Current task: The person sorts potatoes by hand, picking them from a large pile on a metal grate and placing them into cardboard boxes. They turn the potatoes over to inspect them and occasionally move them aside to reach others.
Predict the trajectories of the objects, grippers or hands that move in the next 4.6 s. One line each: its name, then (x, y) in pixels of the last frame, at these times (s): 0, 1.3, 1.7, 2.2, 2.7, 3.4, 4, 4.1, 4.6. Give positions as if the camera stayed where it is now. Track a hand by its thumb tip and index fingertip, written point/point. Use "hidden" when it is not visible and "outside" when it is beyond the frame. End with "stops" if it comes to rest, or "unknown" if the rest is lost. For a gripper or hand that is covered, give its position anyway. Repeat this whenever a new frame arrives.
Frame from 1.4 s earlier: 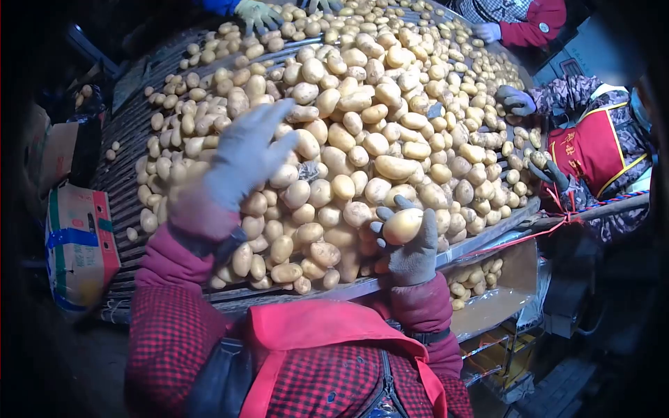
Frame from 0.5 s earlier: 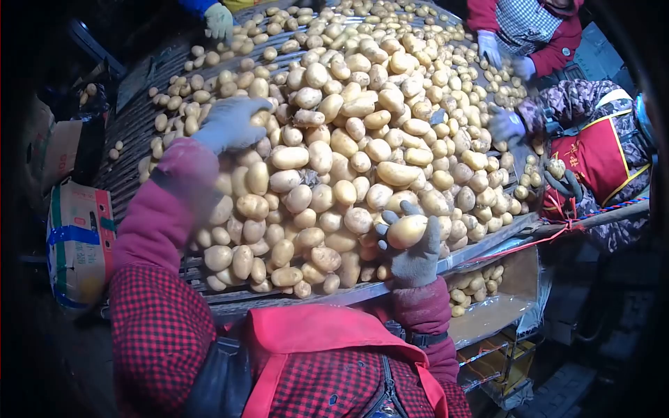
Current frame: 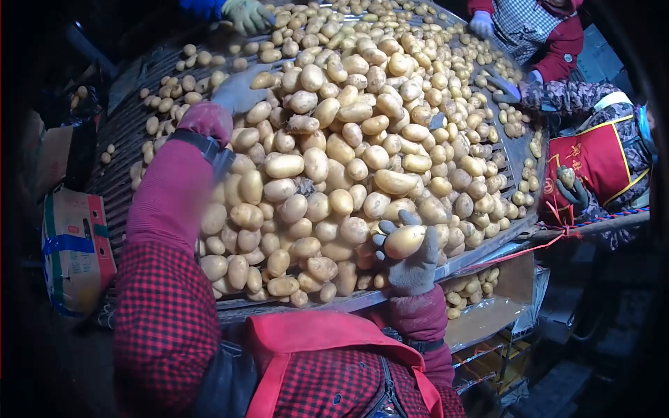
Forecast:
large pale oval potato: (405, 241) (406, 274) (410, 268) (408, 268) (412, 271) (425, 280) (431, 329) (427, 333) (447, 356)
brown-spotted yellow potato: (264, 79) (412, 244) (417, 240) (416, 240) (420, 243) (442, 252) (450, 306) (447, 312) (464, 338)
long pale potato: hidden (379, 238) (385, 236) (383, 235) (389, 236) (426, 240) hidden hidden hidden
pair of pale potatoes: hidden hidden (310, 74) (289, 134) (302, 133) (417, 230) (432, 287) (437, 297) (452, 318)
left hand: (267, 94)/(269, 67) (385, 211)/(409, 173) (327, 83)/(321, 68) (299, 161)/(302, 130) (303, 134)/(317, 114) (416, 228)/(426, 199) (436, 284)/(444, 254) (435, 294)/(453, 275) (459, 319)/(464, 297)
right hand: (436, 230)/(402, 214) (389, 233)/(368, 220) (409, 226)/(385, 223) (415, 227)/(388, 211) (406, 228)/(385, 216) (473, 257)/(440, 224) (470, 312)/(453, 284) (465, 318)/(450, 291) (479, 345)/(470, 315)

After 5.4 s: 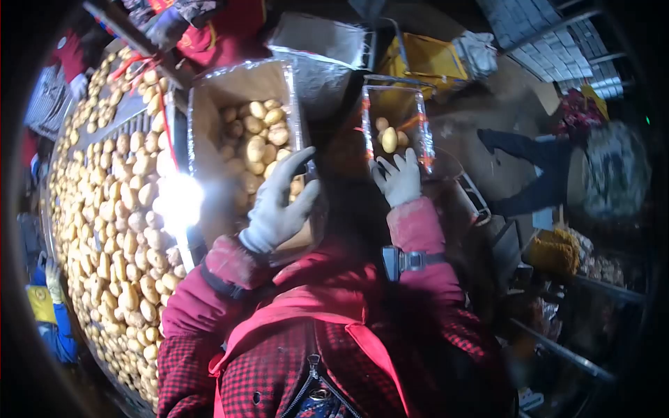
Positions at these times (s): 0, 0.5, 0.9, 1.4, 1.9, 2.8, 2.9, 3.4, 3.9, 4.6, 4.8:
small yellow oval potato: hidden hidden hidden hidden (135, 166) (189, 194) (198, 195) (300, 167) (457, 215) hidden hidden
left hand: (311, 185)/(307, 150) (151, 287)/(121, 280) (140, 293)/(118, 280) (107, 258)/(92, 244) (104, 251)/(92, 237) (133, 239)/(125, 218) (131, 227)/(122, 206) (122, 202)/(111, 193) (121, 202)/(112, 193) (125, 218)/(118, 205) (108, 266)/(91, 256)
right hand: (410, 149)/(388, 152) (231, 142)/(218, 140) (145, 212)/(144, 211) (141, 210)/(142, 205) (131, 179)/(130, 168) (194, 198)/(168, 180) (203, 200)/(177, 180) (303, 156)/(291, 148) (466, 204)/(466, 200) (275, 129)/(259, 126) (210, 163)/(206, 160)

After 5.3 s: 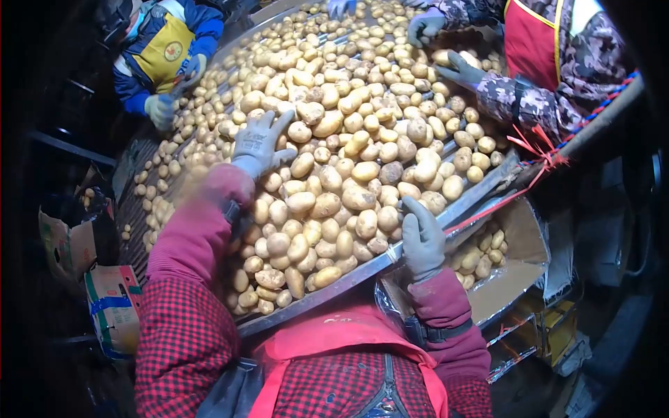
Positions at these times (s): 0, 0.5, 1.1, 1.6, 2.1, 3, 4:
blemished oblong potato: hidden hidden hidden hidden hidden (384, 226) (401, 232)
small pale potato: hidden hidden hidden hidden hidden (370, 164) (401, 212)
left hand: (289, 152)/(290, 111) (292, 123)/(301, 87) (315, 89)/(318, 60) (327, 120)/(328, 101) (334, 174)/(336, 150) (361, 169)/(365, 149) (340, 126)/(344, 113)
right hand: (408, 218)/(407, 200) (398, 212)/(400, 195) (393, 212)/(397, 195) (392, 212)/(397, 194) (402, 206)/(403, 191) (394, 201)/(388, 178) (393, 223)/(393, 186)

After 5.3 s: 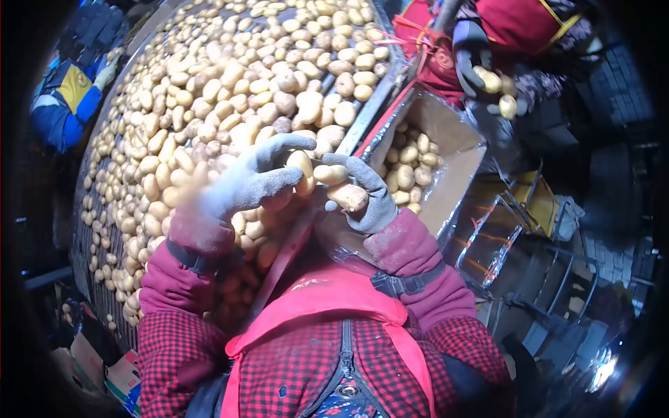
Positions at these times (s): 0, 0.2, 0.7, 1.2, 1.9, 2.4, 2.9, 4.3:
blemished oblong potato: (347, 196) (377, 211) (431, 246) (454, 262) hidden hidden hidden hidden
small pale potato: (330, 173) (366, 185) (432, 224) (459, 247) hidden hidden hidden hidden
yellow and brown potato pair: (299, 175) (340, 188) (420, 221) (438, 223) (464, 236) (468, 253) (483, 261) hidden
left hand: (300, 175)/(309, 148) (345, 192)/(355, 166) (428, 230)/(431, 203) (439, 224)/(444, 212) (468, 231)/(470, 222) (472, 255)/(493, 237) (423, 234)/(442, 214) (336, 204)/(351, 178)
right hand: (336, 191)/(327, 158) (373, 196)/(362, 161) (446, 210)/(417, 192) (455, 250)/(462, 227) (485, 306)/(493, 294) (481, 245)/(474, 226) (503, 260)/(481, 242) (472, 242)/(448, 228)

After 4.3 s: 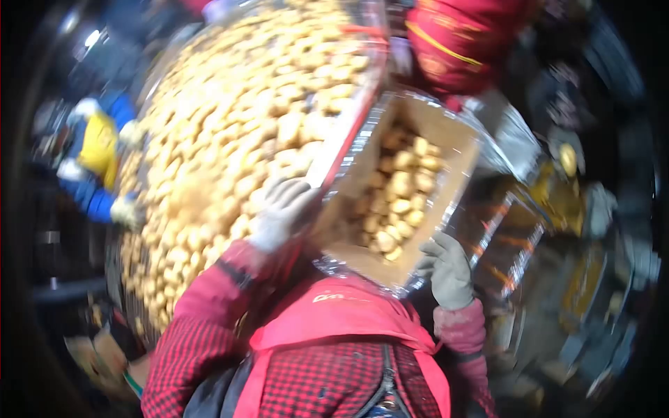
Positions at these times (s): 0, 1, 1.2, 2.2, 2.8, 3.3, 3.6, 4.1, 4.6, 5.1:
small round yellow potato: hidden hidden hidden hidden hidden hidden hidden (156, 198) (162, 213) (185, 236)
left hand: (308, 216)/(315, 191) (218, 235)/(214, 208) (215, 196)/(208, 169) (230, 173)/(226, 149) (180, 252)/(161, 226) (196, 218)/(184, 194) (159, 217)/(149, 204) (162, 206)/(154, 199) (166, 216)/(160, 209) (187, 244)/(177, 215)
right hand: (459, 250)/(434, 236) (251, 214)/(249, 202) (250, 202)/(250, 189) (258, 202)/(255, 191) (260, 201)/(258, 189) (259, 202)/(260, 188) (259, 201)/(261, 188) (262, 200)/(265, 187) (263, 199)/(263, 187) (206, 206)/(208, 206)

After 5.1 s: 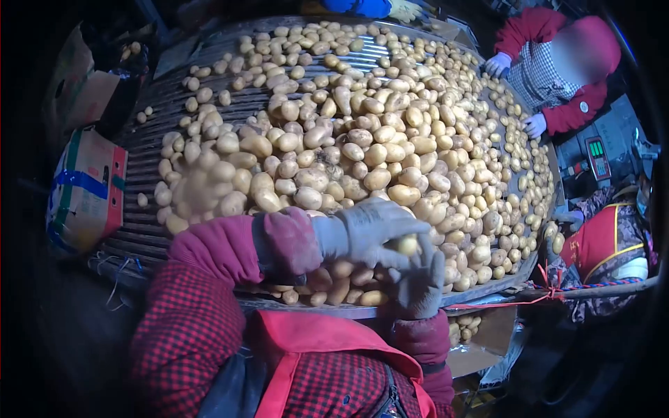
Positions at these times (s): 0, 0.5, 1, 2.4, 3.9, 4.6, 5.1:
small round yellow potato: (406, 245) (400, 281) (397, 274) (394, 275) (388, 288) (380, 279) (386, 280)
long yellow potato: hidden hidden hidden hidden (261, 190) (385, 258) (391, 260)
left hand: (401, 255)/(420, 221) (218, 187)/(203, 145) (273, 157)/(284, 117) (244, 167)/(250, 139) (270, 200)/(262, 177) (349, 276)/(359, 247) (252, 161)/(247, 147)
right hand: (445, 256)/(423, 235) (416, 267)/(402, 252) (408, 266)/(402, 245) (401, 271)/(398, 247) (394, 280)/(389, 252) (403, 255)/(378, 243) (409, 256)/(381, 245)

